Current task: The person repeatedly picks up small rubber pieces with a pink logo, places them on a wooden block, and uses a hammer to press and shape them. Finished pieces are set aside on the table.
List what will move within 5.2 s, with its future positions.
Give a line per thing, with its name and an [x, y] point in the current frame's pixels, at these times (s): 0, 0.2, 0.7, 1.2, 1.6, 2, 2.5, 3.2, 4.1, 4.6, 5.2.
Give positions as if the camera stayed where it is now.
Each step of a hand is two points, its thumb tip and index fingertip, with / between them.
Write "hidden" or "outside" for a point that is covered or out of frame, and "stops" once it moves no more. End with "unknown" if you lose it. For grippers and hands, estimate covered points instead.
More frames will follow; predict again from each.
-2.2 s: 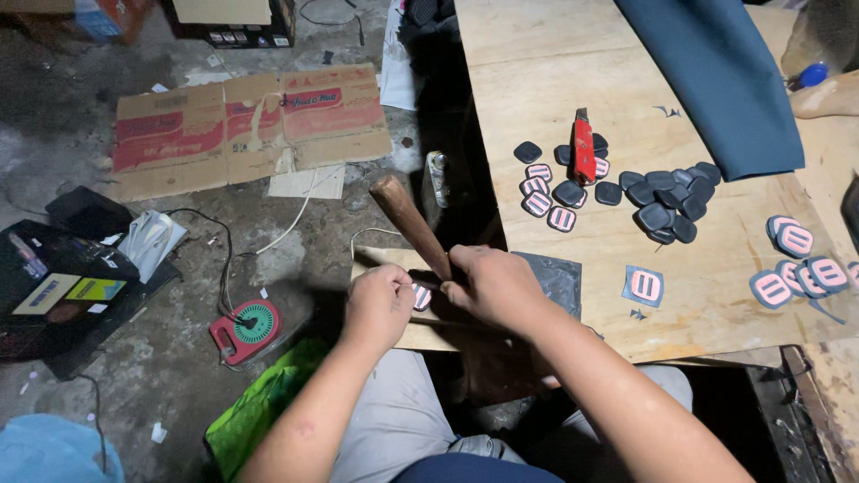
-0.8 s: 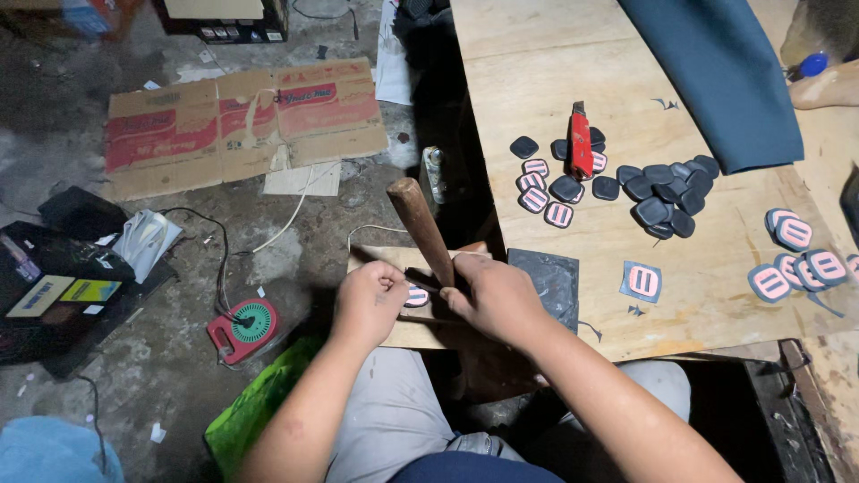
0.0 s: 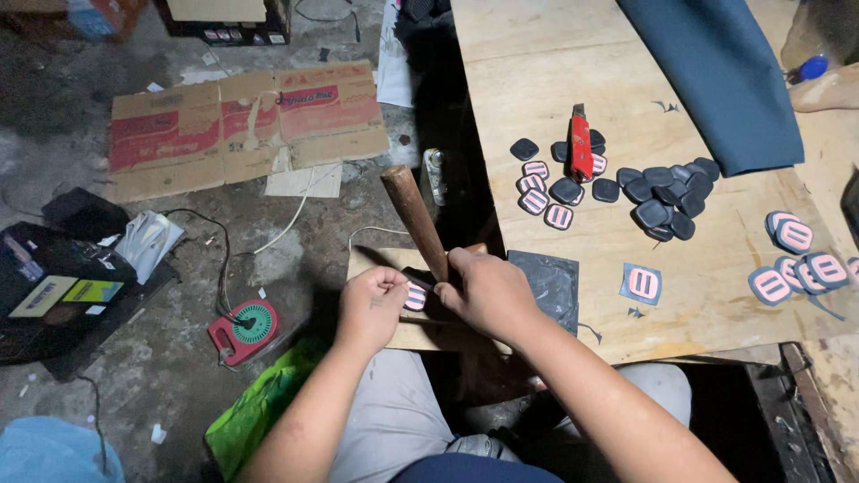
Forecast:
wooden-handled hammer: [423, 233] [432, 241] [415, 239] [407, 233] [427, 243] [397, 245] [381, 258] [559, 261] [570, 257] stops
black rubber piece with pink logo: [413, 297] [416, 298] [416, 297] [415, 295] [415, 298] [413, 296] [415, 297] [446, 309] [440, 305] stops
left hand: [404, 288]/[406, 285] [407, 285]/[409, 285] [404, 289]/[406, 290] [403, 286]/[402, 286] [410, 298]/[403, 290] [414, 296]/[406, 294] [409, 300]/[398, 293] [465, 305]/[463, 289] [559, 323]/[574, 337] [548, 349]/[562, 316] [494, 388]/[550, 375]
right hand: [442, 292]/[455, 273] [449, 295]/[457, 272] [442, 292]/[453, 273] [434, 287]/[446, 268] [448, 295]/[458, 274] [437, 290]/[442, 270] [436, 277]/[436, 264] [549, 308]/[570, 295] [591, 266]/[512, 282] [561, 285]/[579, 373] [614, 310]/[551, 380]

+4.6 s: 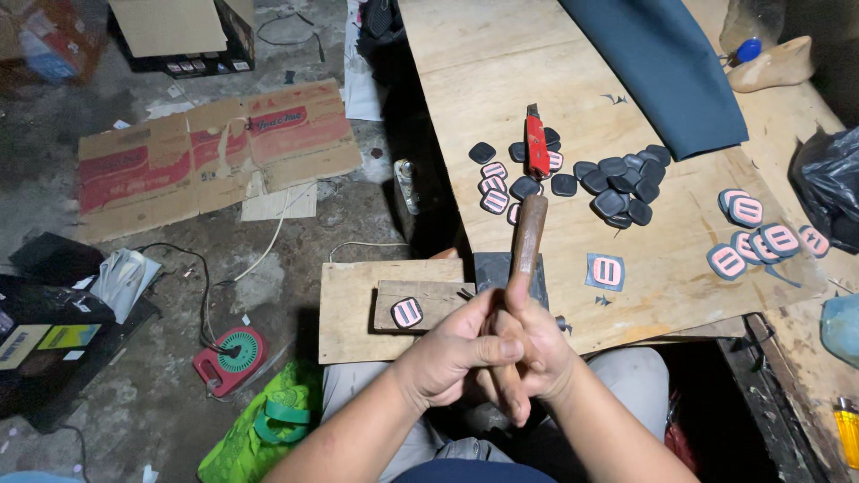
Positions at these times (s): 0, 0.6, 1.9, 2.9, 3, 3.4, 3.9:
wooden-handled hammer: [525, 254] [525, 254] [525, 254] [511, 279] [500, 283] [500, 332] [487, 349]
black rubber piece with pink logo: [405, 313] [405, 313] [406, 311] [402, 312] [417, 316] [427, 320] [434, 324]
left hand: [512, 346]/[526, 312] [456, 389]/[513, 371] [418, 325]/[405, 290] [407, 312]/[403, 301] [423, 315]/[420, 304] [433, 337]/[425, 316] [439, 336]/[433, 320]
right hand: [524, 281]/[549, 365] [570, 300]/[511, 375] [506, 331]/[542, 246] [501, 294]/[498, 268] [511, 305]/[499, 272] [510, 372]/[502, 317] [486, 371]/[488, 334]

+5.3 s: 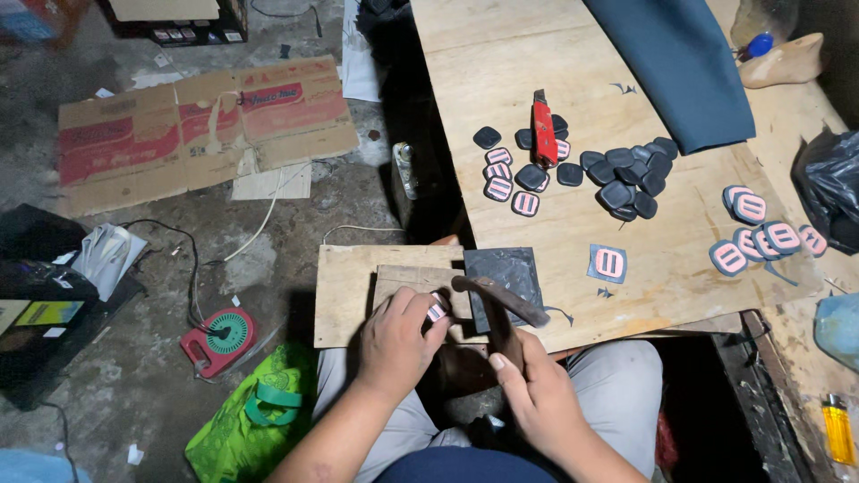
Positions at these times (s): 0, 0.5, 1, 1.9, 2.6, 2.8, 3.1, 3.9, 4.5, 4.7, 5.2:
wooden-handled hammer: [505, 337] [503, 335] [501, 338] [512, 341] [540, 344] [562, 334] [548, 341] [533, 262] [541, 273] stops
black rubber piece with pink logo: [438, 310] [443, 313] [445, 308] [441, 298] [454, 312] [452, 322] [453, 318] [478, 295] [496, 297] [504, 316] [595, 213]
left hand: [447, 323]/[433, 303] [431, 319]/[437, 305] [449, 330]/[438, 315] [441, 314]/[433, 309] [448, 315]/[450, 312] [451, 319]/[460, 319] [447, 315]/[457, 312] [458, 294]/[467, 286] [459, 286]/[466, 275] [437, 263]/[442, 256] [440, 265]/[431, 267]
right hand: [496, 360]/[500, 335] [497, 359]/[499, 349] [495, 361]/[494, 344] [505, 364]/[506, 352] [548, 355]/[521, 349] [558, 349]/[532, 351] [556, 344]/[532, 344] [506, 294]/[507, 266] [499, 306]/[493, 283] [508, 311]/[508, 285] [580, 215]/[589, 209]

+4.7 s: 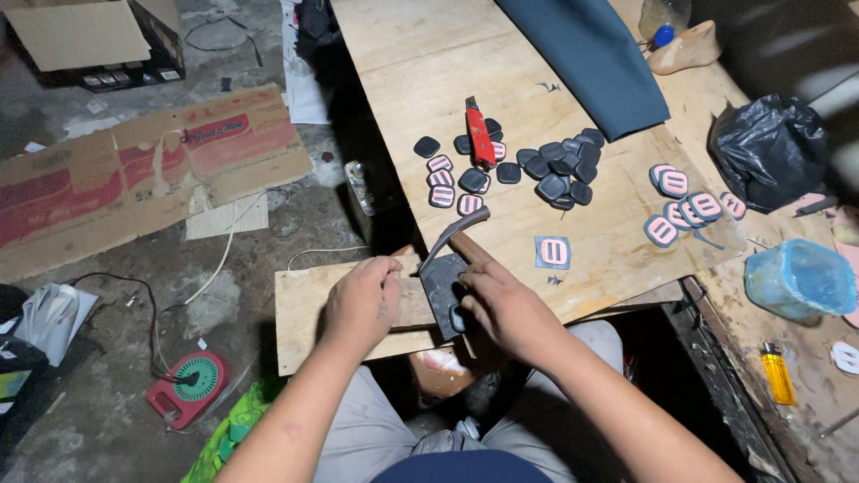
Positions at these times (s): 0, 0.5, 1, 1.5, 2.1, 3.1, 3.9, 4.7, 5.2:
wooden-handled hammer: [486, 264] [486, 264] [486, 264] [486, 264] [489, 268] [346, 212] [341, 225] [332, 239] [338, 238]
black rubber piece with pink logo: [460, 317] [533, 206] hidden hidden hidden hidden hidden hidden hidden
small stack of pink-logo rubber pieces: [670, 181] [670, 181] [661, 176] [616, 186] stops
left hand: [390, 275]/[395, 267] [395, 276]/[388, 279] [396, 274]/[389, 278] [398, 270]/[396, 267] [347, 301]/[343, 289] [348, 290]/[348, 281] [346, 291]/[341, 289] [342, 294]/[339, 292] [337, 298]/[334, 294]
right hand: [464, 311]/[460, 286] [520, 210]/[528, 203] [638, 178]/[666, 165] [553, 228]/[557, 213] [512, 312]/[510, 264] [354, 260]/[378, 239] [361, 277]/[377, 253] [363, 283]/[375, 259] [368, 281]/[377, 255]

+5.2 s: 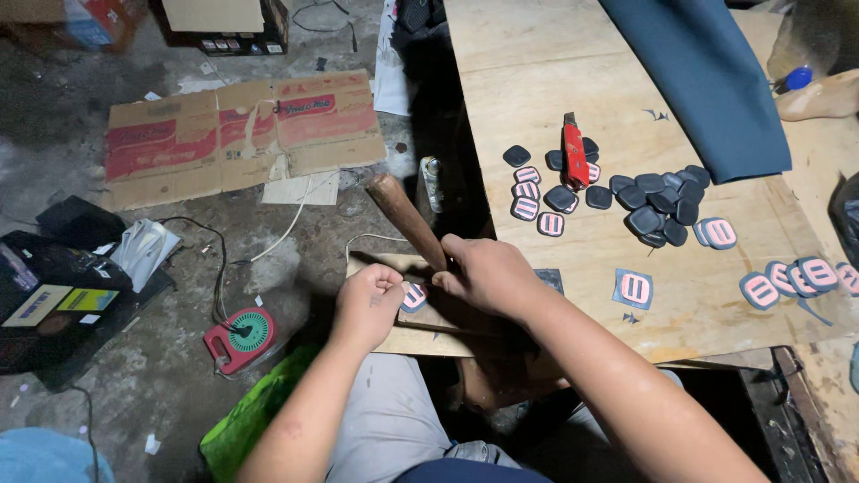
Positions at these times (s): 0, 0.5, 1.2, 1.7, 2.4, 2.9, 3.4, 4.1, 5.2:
wooden-handled hammer: [417, 231] [425, 229] [438, 231] [436, 235] [446, 233] [437, 230] [427, 229] [432, 231] [436, 233]

